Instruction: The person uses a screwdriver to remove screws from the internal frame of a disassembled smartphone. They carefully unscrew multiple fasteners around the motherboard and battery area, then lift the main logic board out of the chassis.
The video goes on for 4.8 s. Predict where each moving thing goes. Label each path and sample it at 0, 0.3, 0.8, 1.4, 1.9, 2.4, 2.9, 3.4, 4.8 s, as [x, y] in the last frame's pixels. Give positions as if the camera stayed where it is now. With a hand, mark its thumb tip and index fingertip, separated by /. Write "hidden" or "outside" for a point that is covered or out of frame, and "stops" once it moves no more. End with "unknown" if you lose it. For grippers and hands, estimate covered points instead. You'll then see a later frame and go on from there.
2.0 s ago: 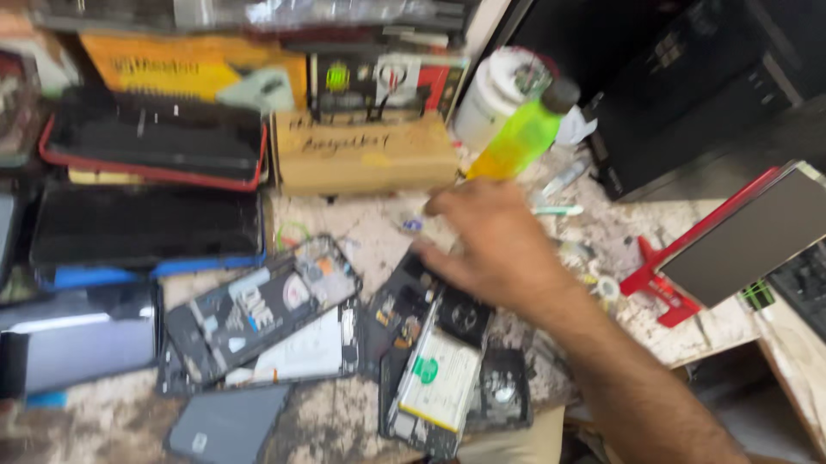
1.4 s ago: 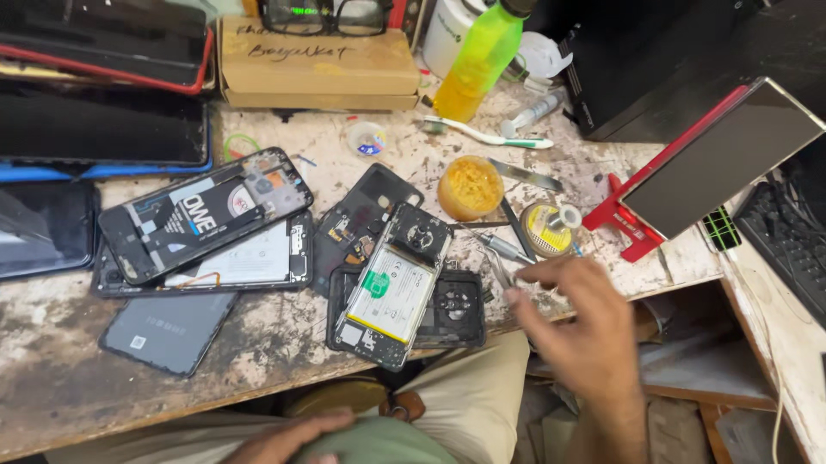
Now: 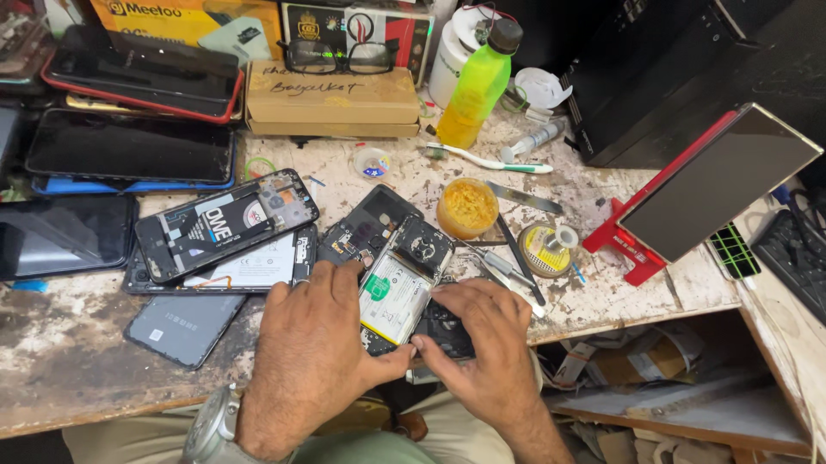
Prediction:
opened smartphone with white battery and green sticker: [400, 284] [403, 278] [285, 235] [182, 316] [344, 312] [326, 350] [288, 368] [322, 380] [357, 381]
silver precision screwdriver: [502, 266] [502, 266] [502, 266] [502, 266] [502, 266] [502, 266] [502, 266] [506, 253] [458, 356]
left hand: [407, 355]/[355, 269] [416, 358]/[359, 267] [306, 320]/[269, 251] [134, 409]/[248, 300] [358, 406]/[320, 306] [269, 312]/[350, 300] [225, 300]/[336, 298] [287, 305]/[380, 313] [360, 334]/[408, 328]
right hand: [416, 347]/[435, 297] [426, 353]/[447, 296] [430, 365]/[447, 271] [408, 350]/[421, 262] [374, 371]/[377, 313] [360, 379]/[347, 338] [516, 281]/[513, 261] [495, 269]/[503, 248] [440, 362]/[444, 332]

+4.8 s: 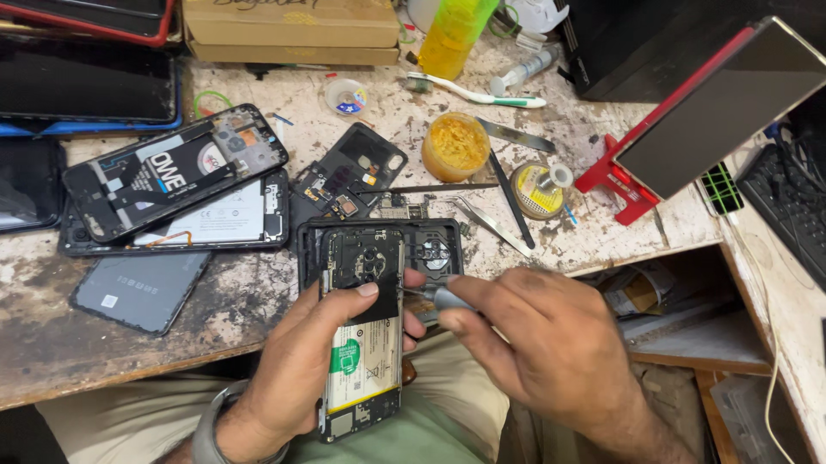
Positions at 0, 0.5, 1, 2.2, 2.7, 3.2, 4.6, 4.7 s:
opened smartphone with white battery and green sticker: [363, 333] [365, 305] [355, 313] [360, 335] [363, 338] [371, 339] [358, 352] [358, 352]
silver precision screwdriver: [452, 300] [472, 257] [453, 266] [420, 296] [430, 312] [391, 313] [443, 276] [448, 274]
left hand: [361, 285]/[409, 277] [308, 210]/[410, 242] [291, 218]/[402, 233] [318, 256]/[414, 271] [368, 324]/[406, 274] [375, 317]/[403, 269] [299, 259]/[391, 238] [298, 260]/[390, 238]
right hand: [450, 310]/[455, 280] [460, 281]/[464, 223] [451, 284]/[452, 244] [441, 312]/[432, 290] [449, 327]/[445, 304] [416, 330]/[404, 307] [462, 293]/[458, 272] [463, 292]/[461, 270]

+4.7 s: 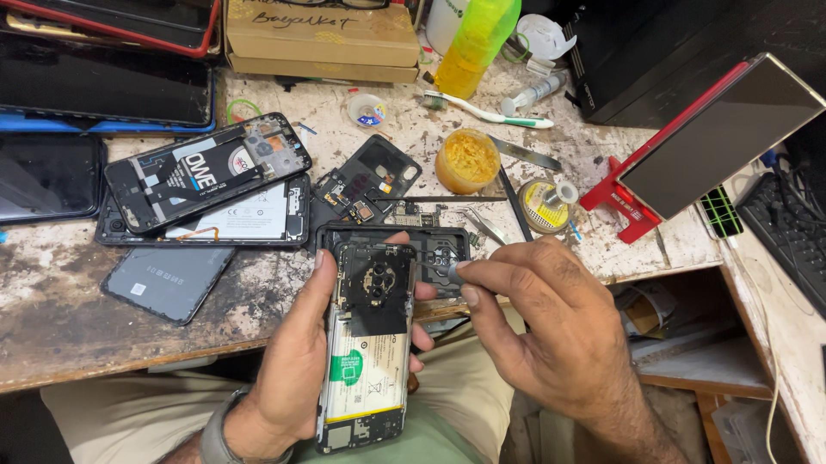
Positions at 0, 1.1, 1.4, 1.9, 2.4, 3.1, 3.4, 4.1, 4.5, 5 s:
opened smartphone with white battery and green sticker: [369, 345] [366, 346] [367, 346] [364, 341] [362, 336] [365, 337] [368, 339] [367, 332] [362, 331] [381, 337]
silver precision screwdriver: [458, 272] [464, 265] [469, 268] [458, 288] [438, 283] [433, 285] [438, 284] [456, 273] [460, 265] [430, 263]
left hand: [320, 256]/[404, 242] [311, 252]/[404, 241] [312, 253]/[406, 240] [306, 252]/[410, 260] [303, 248]/[406, 264] [306, 249]/[398, 242] [310, 248]/[409, 264] [311, 239]/[409, 259] [297, 241]/[411, 264] [325, 246]/[420, 268]
right hand: [472, 291]/[471, 269] [477, 277]/[479, 260] [483, 280]/[485, 260] [474, 300]/[475, 281] [454, 299]/[453, 278] [449, 302]/[445, 280] [449, 314]/[443, 275] [449, 292]/[452, 244] [471, 287]/[468, 265] [444, 286]/[437, 262]

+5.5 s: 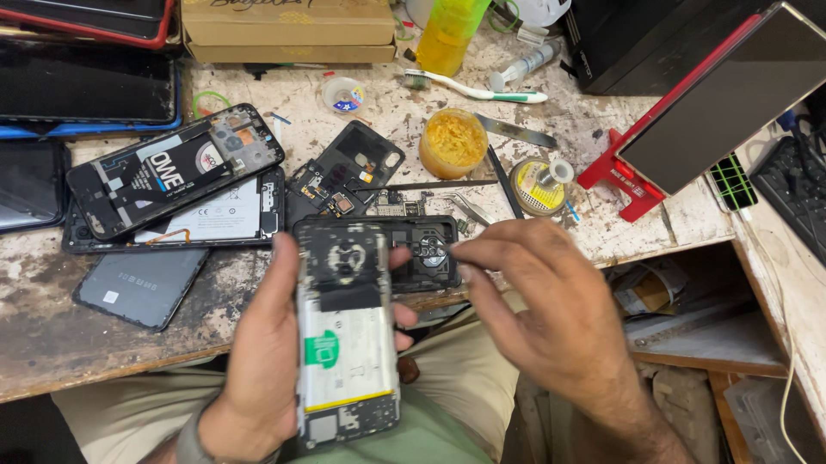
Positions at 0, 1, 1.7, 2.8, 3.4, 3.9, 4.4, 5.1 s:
opened smartphone with white battery and green sticker: [346, 335] [325, 358] [326, 358] [326, 349] [345, 340] [337, 344] [319, 343] [334, 337]
silver precision screwdriver: [454, 254] [400, 267] [404, 265] [412, 260] [407, 248] [470, 246] [548, 228] [419, 268]
left hand: [276, 236]/[396, 254] [256, 260]/[362, 239] [263, 257]/[365, 240] [263, 249]/[365, 232] [280, 240]/[393, 254] [259, 241]/[385, 254] [234, 246]/[351, 242] [253, 253]/[358, 255]
right hand: [470, 273]/[468, 249] [411, 291]/[405, 269] [397, 289]/[398, 247] [419, 280]/[411, 248] [422, 270]/[412, 239] [469, 264]/[476, 236] [579, 208]/[548, 215] [365, 279]/[364, 245]

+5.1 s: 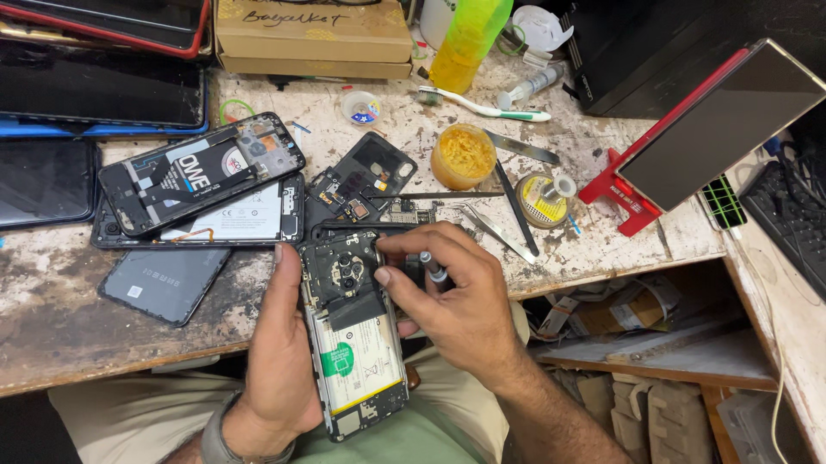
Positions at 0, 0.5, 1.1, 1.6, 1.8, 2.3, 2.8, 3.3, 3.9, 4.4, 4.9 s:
opened smartphone with white battery and green sticker: [354, 334] [350, 341] [354, 333] [363, 327] [364, 324] [359, 319] [321, 331] [316, 339] [323, 348] stops
silver precision screwdriver: [435, 271] [450, 282] [458, 284] [417, 288] [407, 293] [424, 288] [412, 269] [422, 262] [458, 259] [443, 276] [447, 258]
left hand: [280, 252]/[377, 257] [274, 251]/[378, 255] [273, 245]/[388, 256] [287, 260]/[361, 231] [291, 266]/[363, 239] [281, 257]/[354, 227] [231, 258]/[353, 259] [228, 258]/[345, 254] [244, 256]/[348, 227] [250, 253]/[349, 227] [258, 252]/[353, 229]
right hand: [384, 279]/[384, 248] [389, 299]/[390, 246] [399, 290]/[395, 243] [394, 281]/[390, 234] [402, 286]/[387, 231] [390, 262]/[390, 239] [398, 265]/[394, 241] [402, 260]/[394, 236] [491, 232]/[447, 241] [455, 260]/[438, 207] [474, 242]/[488, 214]

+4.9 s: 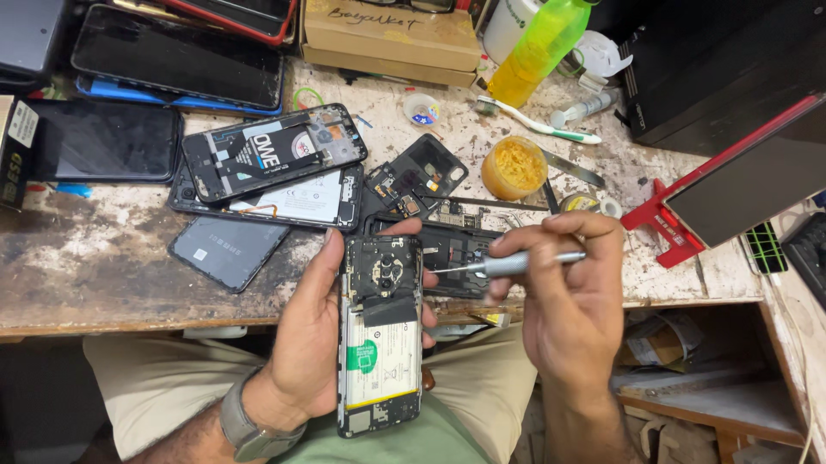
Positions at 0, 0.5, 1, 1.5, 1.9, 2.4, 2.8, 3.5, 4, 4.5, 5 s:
opened smartphone with white battery and green sticker: [381, 335] [381, 331] [383, 332] [381, 318] [387, 315] [390, 332] [400, 330] stops
silver precision screwdriver: [508, 264] [465, 299] [432, 291] [446, 276] [463, 268] [480, 244] [496, 263] [447, 261] [453, 264] [468, 258] [508, 256]
left hand: [329, 235]/[416, 225] [328, 231]/[413, 222] [334, 235]/[416, 225] [327, 221]/[413, 211] [333, 216]/[428, 228] [338, 227]/[437, 259] [355, 227]/[451, 254] [369, 237]/[440, 225] [372, 237]/[443, 225] [375, 234]/[442, 224] [367, 232]/[441, 235]
right hand: [538, 252]/[555, 226] [454, 314]/[492, 283] [439, 308]/[443, 276] [453, 284]/[455, 242] [457, 280]/[464, 234] [479, 258]/[481, 231] [500, 281]/[506, 258] [455, 282]/[462, 257] [457, 269]/[458, 229] [457, 273]/[487, 209] [508, 273]/[511, 250]

